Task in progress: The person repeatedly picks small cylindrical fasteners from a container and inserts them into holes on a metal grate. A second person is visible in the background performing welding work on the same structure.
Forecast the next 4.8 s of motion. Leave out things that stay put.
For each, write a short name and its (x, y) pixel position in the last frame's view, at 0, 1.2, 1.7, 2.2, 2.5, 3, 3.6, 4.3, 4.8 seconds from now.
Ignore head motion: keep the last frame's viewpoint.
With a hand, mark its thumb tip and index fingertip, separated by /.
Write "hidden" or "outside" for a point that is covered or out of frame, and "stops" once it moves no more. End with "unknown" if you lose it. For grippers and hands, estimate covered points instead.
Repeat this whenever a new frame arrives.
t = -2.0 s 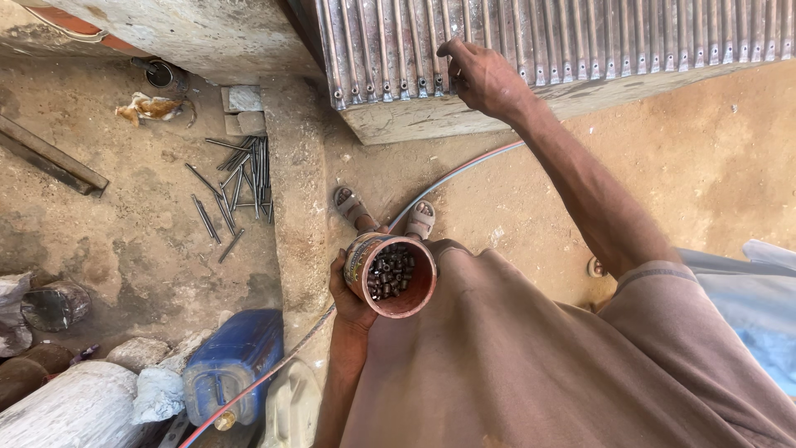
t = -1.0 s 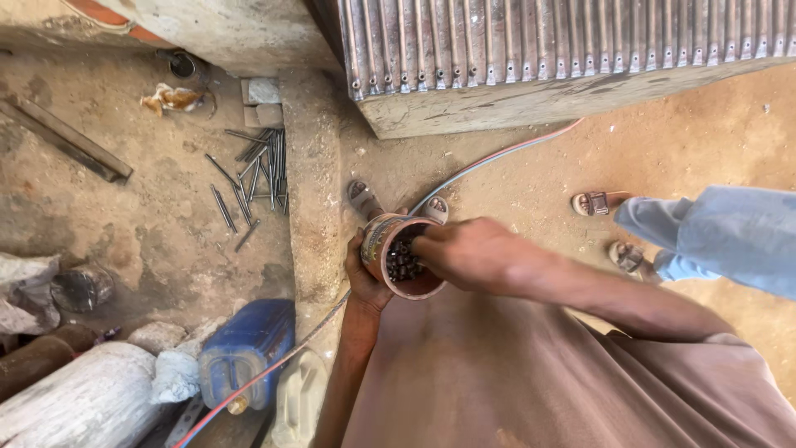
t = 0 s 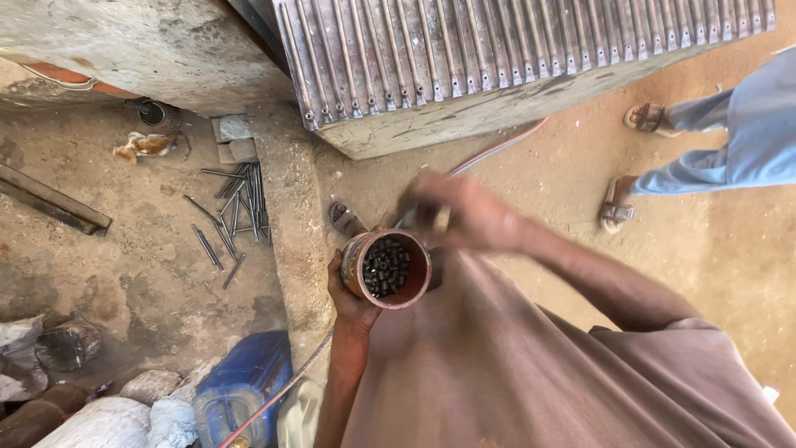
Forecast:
small cylindrical metal fastener: hidden (438, 88) (438, 87) (455, 88) (457, 112) (440, 81) (486, 101) (420, 270) (429, 258)
left hand: (333, 253)/(369, 232) (328, 260)/(370, 241) (329, 261)/(370, 241) (329, 259)/(370, 239) (334, 249)/(376, 231) (340, 263)/(379, 245) (335, 258)/(377, 241) (330, 248)/(382, 222) (333, 246)/(384, 221)
right hand: (423, 228)/(409, 214) (432, 87)/(434, 83) (436, 84)/(430, 77) (444, 88)/(440, 74) (446, 105)/(443, 100) (436, 78)/(438, 73) (502, 108)/(489, 98) (427, 273)/(418, 261) (446, 262)/(440, 246)

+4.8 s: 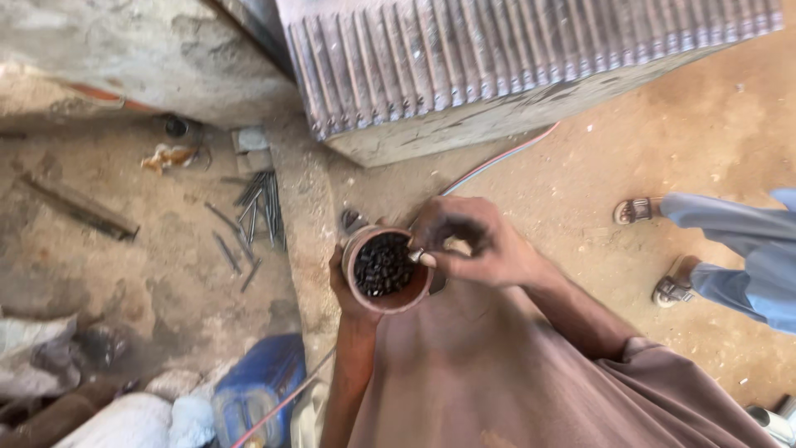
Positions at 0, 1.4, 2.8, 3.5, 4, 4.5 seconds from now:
round reddish can of fasteners: (387, 268) (392, 264) (394, 277) (353, 251) (316, 248) (329, 252)
small cylindrical metal fastener: hidden hidden hidden (449, 137) (442, 98) (441, 99)
left hand: (335, 247)/(384, 224) (346, 248)/(386, 228) (354, 260)/(391, 239) (302, 222)/(349, 207) (269, 217)/(320, 209) (283, 217)/(330, 211)
right hand: (431, 260)/(426, 245) (391, 279)/(390, 269) (405, 304)/(393, 284) (450, 138)/(444, 133) (439, 97)/(444, 89) (438, 102)/(439, 92)

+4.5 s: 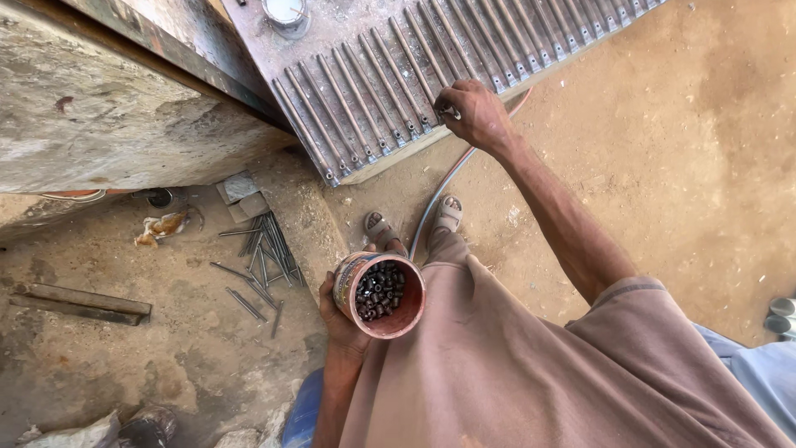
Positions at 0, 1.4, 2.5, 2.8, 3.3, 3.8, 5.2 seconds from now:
round reddish can of fasteners: (379, 292) (385, 291) (385, 285) (385, 278) (406, 281) (456, 259) (481, 260)
left hand: (326, 274)/(367, 252) (333, 268)/(374, 249) (333, 264)/(378, 244) (340, 253)/(382, 236) (367, 252)/(404, 244) (411, 237)/(450, 218) (425, 255)/(453, 223)
right hand: (439, 114)/(438, 105) (436, 115)/(437, 108) (449, 203)/(441, 188) (398, 300)/(383, 293) (413, 304)/(393, 293) (515, 268)/(496, 247) (458, 107)/(448, 90)

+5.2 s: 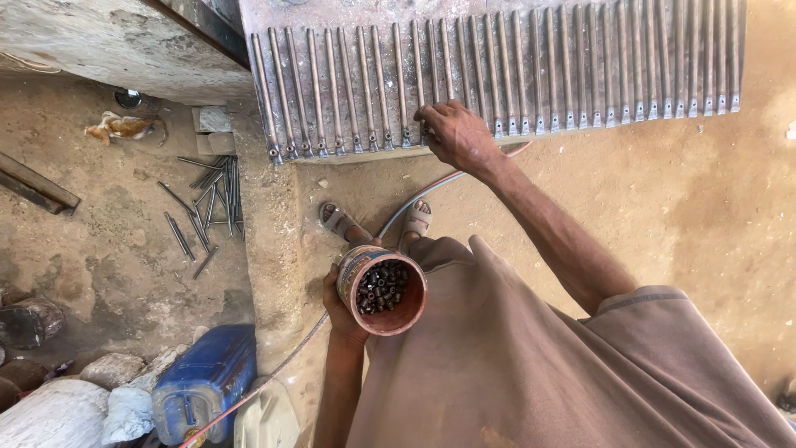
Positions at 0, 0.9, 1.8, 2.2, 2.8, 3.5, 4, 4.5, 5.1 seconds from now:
round reddish can of fasteners: (382, 290) (386, 290) (387, 284) (396, 278) (400, 280) (399, 285) (396, 288) (396, 289) (396, 280)
small cylindrical metal fastener: hidden hidden hidden hidden (458, 175) (439, 132) stops
left hand: (329, 265)/(373, 244) (333, 263)/(380, 244) (330, 262)/(378, 244) (352, 255)/(394, 236) (351, 255)/(391, 241) (350, 261)/(392, 244) (347, 263)/(389, 246) (345, 265)/(385, 248) (353, 252)/(397, 235)
right hand: (424, 135)/(420, 115) (421, 131)/(419, 117) (431, 217)/(422, 201) (406, 297)/(385, 289) (460, 178)/(450, 165) (437, 138)/(435, 126) (437, 137)/(435, 125) (441, 137)/(435, 125) (420, 298)/(411, 280)

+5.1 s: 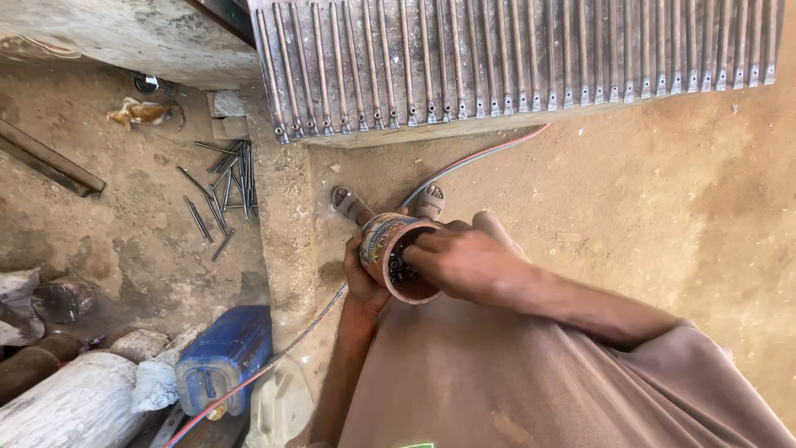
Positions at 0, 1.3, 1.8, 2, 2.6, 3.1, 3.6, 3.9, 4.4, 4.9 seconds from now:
round reddish can of fasteners: (400, 256) (412, 260) (401, 262) (398, 266) (398, 272) (396, 274) (398, 275) (396, 275) (398, 273) (410, 258)
small cylindrical metal fastener: hidden hidden (491, 191) (491, 159) (467, 106) stops
left hand: (357, 228)/(402, 212) (375, 237)/(411, 221) (350, 239)/(387, 220) (348, 244)/(389, 225) (348, 250)/(387, 235) (345, 253)/(382, 236) (347, 253)/(387, 236) (347, 252)/(387, 237) (347, 248)/(390, 231) (371, 232)/(412, 218)
right hand: (422, 273)/(413, 255) (419, 274)/(407, 258) (494, 200)/(488, 173) (497, 167)/(495, 148) (468, 111)/(468, 98) (460, 108)/(461, 99) (460, 109)/(462, 100) (459, 109)/(460, 96) (468, 120)/(467, 101) (422, 265)/(412, 252)

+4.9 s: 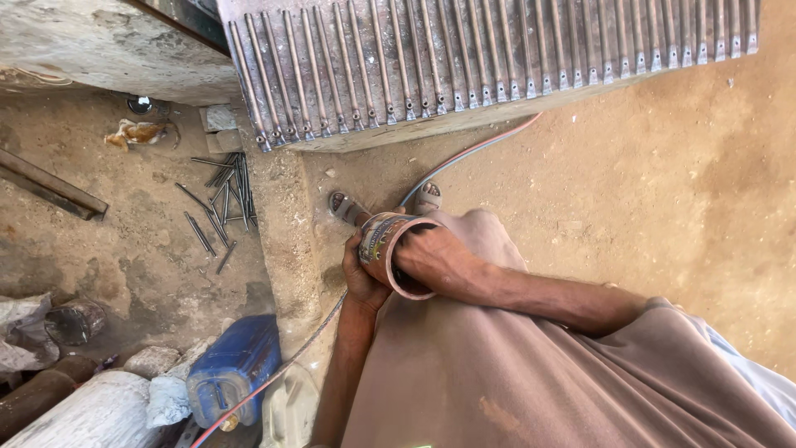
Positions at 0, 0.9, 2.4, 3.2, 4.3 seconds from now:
round reddish can of fasteners: (398, 254) (410, 249) (413, 264) (412, 265) (418, 251)
left hand: (356, 231)/(397, 213) (369, 225)/(408, 210) (364, 238)/(405, 224) (364, 239)/(404, 226) (379, 224)/(419, 210)
right hand: (409, 260)/(399, 247) (440, 260)/(437, 240) (454, 99)/(453, 84) (447, 94)/(449, 84) (437, 259)/(428, 243)

